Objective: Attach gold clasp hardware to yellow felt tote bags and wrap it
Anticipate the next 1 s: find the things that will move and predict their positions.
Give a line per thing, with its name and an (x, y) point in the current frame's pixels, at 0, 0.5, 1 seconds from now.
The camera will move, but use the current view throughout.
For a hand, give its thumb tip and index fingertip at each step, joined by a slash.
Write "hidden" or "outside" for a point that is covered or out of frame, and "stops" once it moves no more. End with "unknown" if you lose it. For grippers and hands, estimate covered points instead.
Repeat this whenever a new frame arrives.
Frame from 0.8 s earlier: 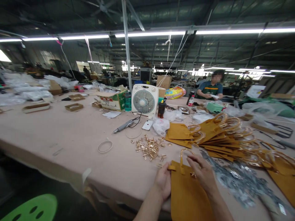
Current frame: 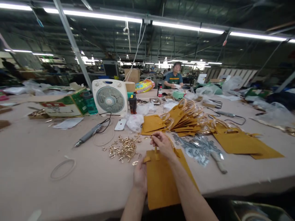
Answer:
left hand: (147, 156)/(153, 153) (141, 158)/(144, 153) (142, 160)/(145, 154)
right hand: (152, 138)/(149, 138) (157, 158)/(155, 155) (155, 162)/(154, 159)

